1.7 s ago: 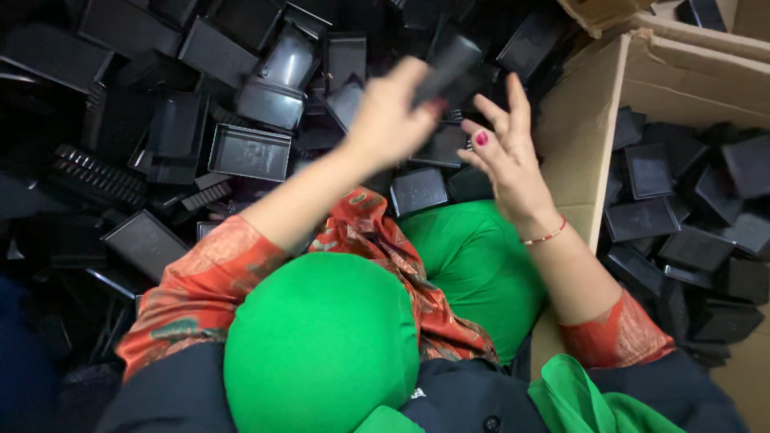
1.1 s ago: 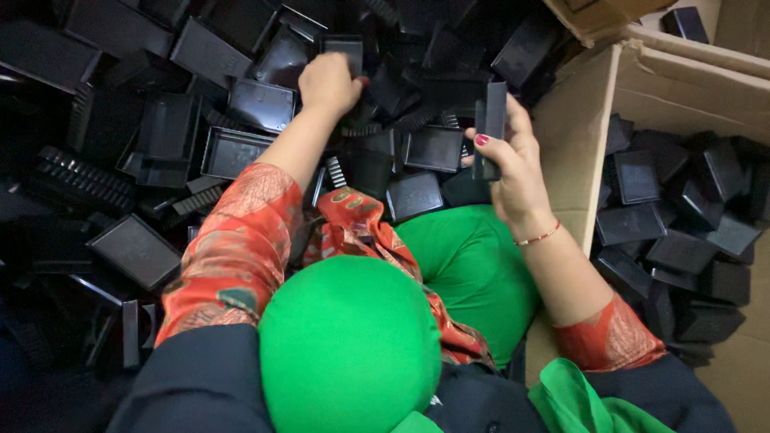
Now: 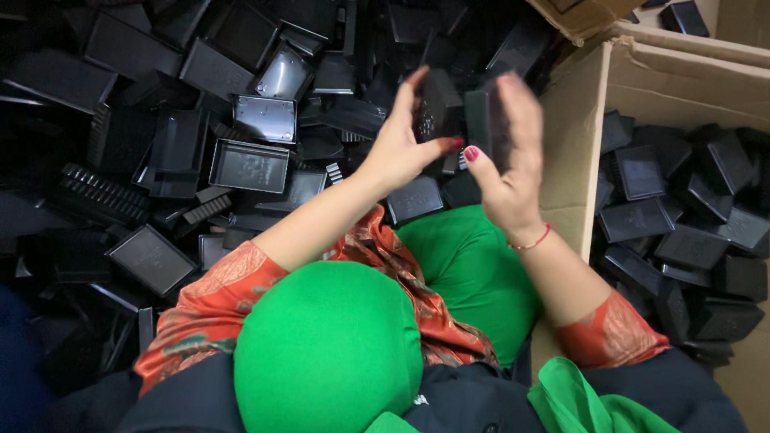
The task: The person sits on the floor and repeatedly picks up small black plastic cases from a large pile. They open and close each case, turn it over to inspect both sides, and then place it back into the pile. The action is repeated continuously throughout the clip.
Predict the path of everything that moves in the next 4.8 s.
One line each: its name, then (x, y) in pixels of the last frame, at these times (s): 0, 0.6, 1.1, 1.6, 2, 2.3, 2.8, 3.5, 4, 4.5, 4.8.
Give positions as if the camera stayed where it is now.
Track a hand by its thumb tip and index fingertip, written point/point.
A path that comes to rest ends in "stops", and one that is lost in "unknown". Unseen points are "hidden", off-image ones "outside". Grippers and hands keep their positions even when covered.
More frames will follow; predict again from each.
black plastic case half: (485, 120) (508, 116) (469, 140) (431, 177) hidden hidden hidden hidden hidden hidden hidden
black ribbed plastic case half: (437, 108) (451, 119) (451, 127) (444, 163) hidden hidden hidden hidden hidden hidden hidden
black plastic case half: hidden hidden hidden hidden hidden hidden (457, 76) (496, 103) (458, 151) (486, 120) (480, 122)
black ribbed plastic case half: hidden hidden hidden hidden hidden hidden hidden (407, 84) (440, 76) (451, 112) (448, 112)
left hand: (458, 144)/(430, 72) (465, 159)/(450, 73) (455, 151)/(437, 79) (442, 109)/(416, 118) (343, 13)/(361, 22) (376, 135)/(380, 102) (459, 104)/(454, 75) (397, 95)/(394, 94) (445, 99)/(417, 47) (469, 156)/(458, 72) (469, 167)/(455, 79)
right hand: (472, 150)/(504, 87) (499, 153)/(516, 92) (447, 184)/(465, 102) (430, 211)/(446, 209) (600, 149)/(572, 82) (524, 117)/(518, 100) (441, 173)/(499, 82) (498, 120)/(492, 104) (430, 199)/(453, 106) (479, 159)/(502, 96) (479, 164)/(491, 102)

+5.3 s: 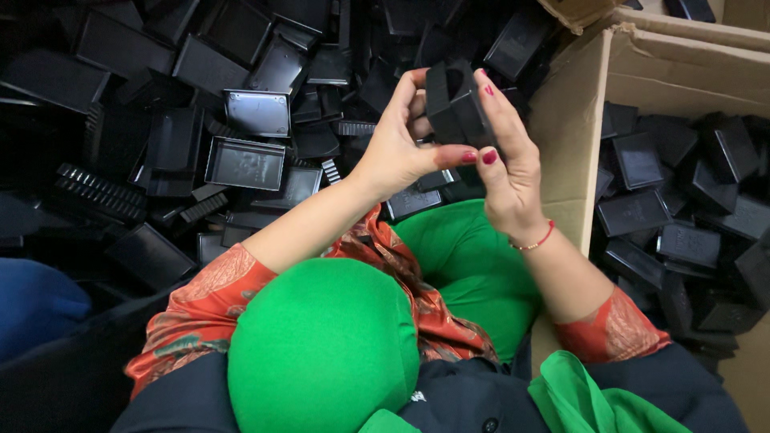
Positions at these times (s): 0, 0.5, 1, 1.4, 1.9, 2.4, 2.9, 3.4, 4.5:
black plastic case half: (474, 111) (532, 106) (459, 130) (427, 184) hidden hidden hidden hidden hidden
black ribbed plastic case half: (443, 108) (438, 105) (438, 112) (440, 172) hidden hidden hidden hidden hidden
glossy black plastic case half: (257, 113) (257, 113) (257, 113) (257, 113) (267, 119) (377, 66) (526, 95) (498, 116) (483, 114)
black ribbed plastic case half: hidden hidden hidden hidden hidden hidden hidden (374, 83) (439, 109)
left hand: (468, 159)/(446, 78) (462, 154)/(442, 69) (462, 151)/(435, 76) (425, 100)/(407, 120) (289, 104)/(289, 72) (343, 77)/(363, 66) (412, 104)/(417, 38) (347, 88)/(340, 56) (472, 152)/(438, 55)
right hand: (484, 151)/(488, 92) (555, 147)/(561, 78) (434, 184)/(465, 97) (428, 211)/(428, 181) (571, 123)/(592, 59) (504, 118)/(463, 99) (540, 94)/(513, 69) (522, 118)/(476, 94) (475, 144)/(498, 77)

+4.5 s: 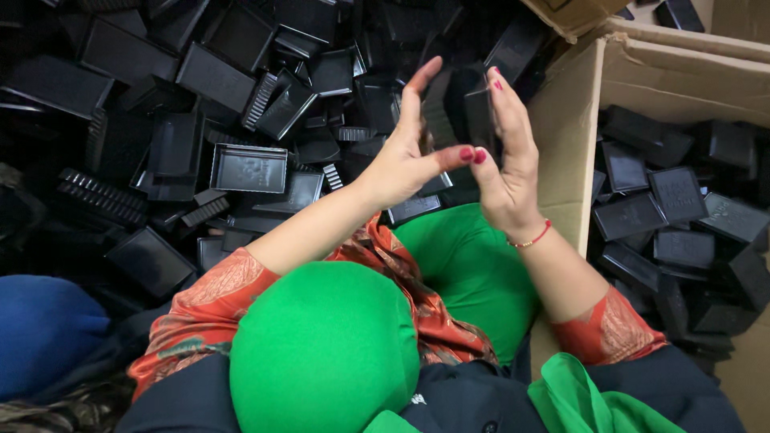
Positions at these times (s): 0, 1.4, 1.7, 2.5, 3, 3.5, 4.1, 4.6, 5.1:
glossy black plastic case half: (481, 118) (417, 178) hidden hidden hidden hidden hidden hidden hidden
black ribbed plastic case half: (438, 114) (429, 162) hidden hidden hidden hidden hidden hidden hidden
black ribbed plastic case half: hidden hidden hidden (358, 140) (493, 125) (507, 129) (498, 127) (479, 116) (451, 143)
black plastic case half: hidden hidden hidden hidden hidden hidden hidden (414, 105) (427, 137)
left hand: (471, 156)/(437, 62) (405, 90)/(407, 104) (357, 40)/(371, 37) (382, 150)/(372, 129) (378, 100)/(371, 87) (266, 113)/(255, 40) (333, 130)/(316, 92) (423, 126)/(421, 85) (442, 138)/(428, 102)
right hand: (474, 148)/(496, 84) (424, 207)/(424, 186) (594, 139)/(546, 96) (460, 141)/(458, 111) (464, 154)/(524, 72) (496, 130)/(515, 78) (529, 117)/(485, 107) (488, 131)/(479, 88) (440, 178)/(458, 101)

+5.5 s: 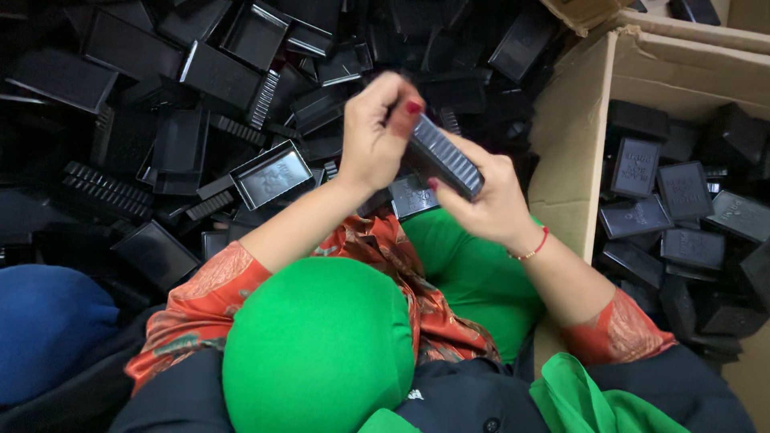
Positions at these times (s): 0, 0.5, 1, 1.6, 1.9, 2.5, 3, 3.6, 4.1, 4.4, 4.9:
black ribbed plastic case half: (445, 154) (679, 75) hidden hidden hidden hidden hidden hidden hidden hidden hidden
black plastic case half: (431, 162) (673, 85) hidden hidden hidden hidden hidden hidden hidden hidden hidden
black embossed plastic case half: (272, 174) (272, 174) (289, 155) (482, 155) (505, 130) (461, 129) (463, 129) (430, 159) hidden hidden hidden
black plastic case half: hidden hidden hidden hidden (319, 103) (433, 137) (434, 139) (418, 172) hidden hidden hidden
left hand: (422, 102)/(413, 108) (376, 45)/(375, 62) (305, 130)/(290, 109) (346, 182)/(349, 135) (318, 121)/(310, 102) (435, 113)/(431, 84) (449, 152)/(433, 93) (415, 122)/(403, 126) (373, 49)/(374, 72) (402, 105)/(406, 88) (404, 103)/(407, 82)
right hand: (434, 183)/(432, 133) (665, 144)/(604, 63) (491, 133)/(487, 100) (531, 108)/(466, 105) (549, 112)/(489, 105) (457, 147)/(461, 93) (461, 156)/(468, 97) (422, 201)/(423, 174) (603, 129)/(565, 72) (540, 108)/(538, 88) (508, 111)/(514, 87)

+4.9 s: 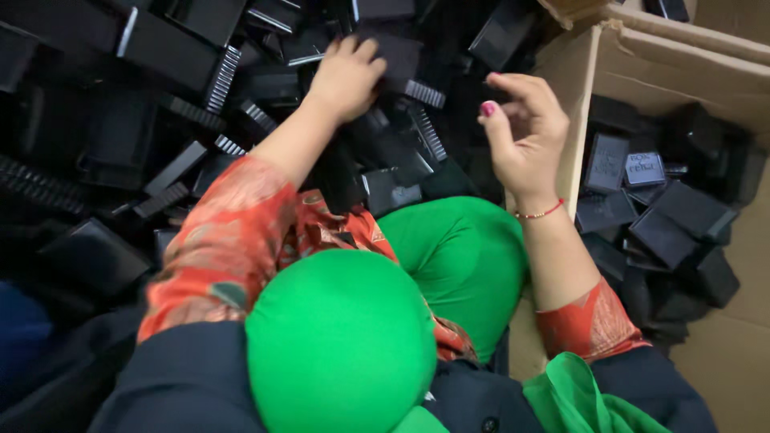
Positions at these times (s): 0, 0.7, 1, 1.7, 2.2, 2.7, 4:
black ribbed plastic case half: (397, 66) (431, 152) (460, 127) (469, 100) (448, 116) (409, 137) hidden
black plastic case half: hidden (253, 71) (261, 68) (429, 96) (432, 127) (401, 155) hidden
left hand: (379, 88)/(383, 65) (403, 108)/(393, 100) (306, 68)/(285, 29) (441, 112)/(432, 59) (432, 126)/(423, 67) (405, 109)/(375, 103) (317, 53)/(311, 18)
right hand: (489, 105)/(496, 80) (471, 125)/(413, 118) (490, 108)/(436, 104) (463, 127)/(451, 85) (455, 141)/(464, 86) (409, 174)/(406, 153) (437, 163)/(449, 105)

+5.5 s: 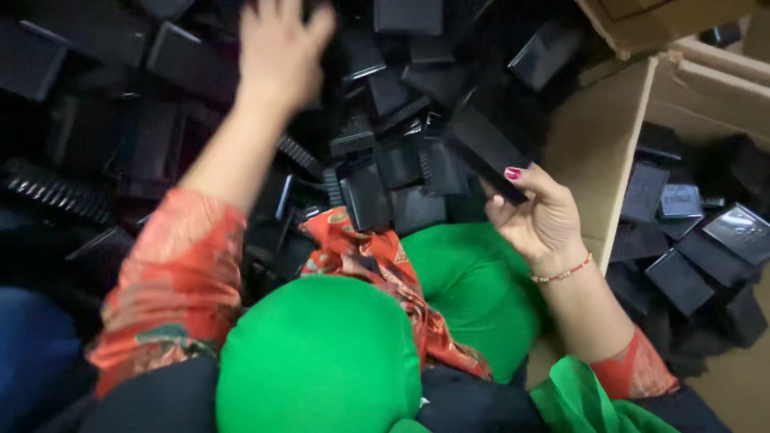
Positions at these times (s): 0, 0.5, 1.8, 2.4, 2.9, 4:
glossy black plastic case half: (487, 144) (527, 128) (490, 167) (485, 164) (467, 158) hidden
black ribbed plastic case half: hidden hidden (447, 137) (443, 142) (449, 158) hidden
right hand: (513, 173)/(504, 151) (611, 136)/(522, 110) (499, 200)/(496, 133) (503, 201)/(504, 133) (448, 208)/(474, 149) (518, 170)/(509, 142)

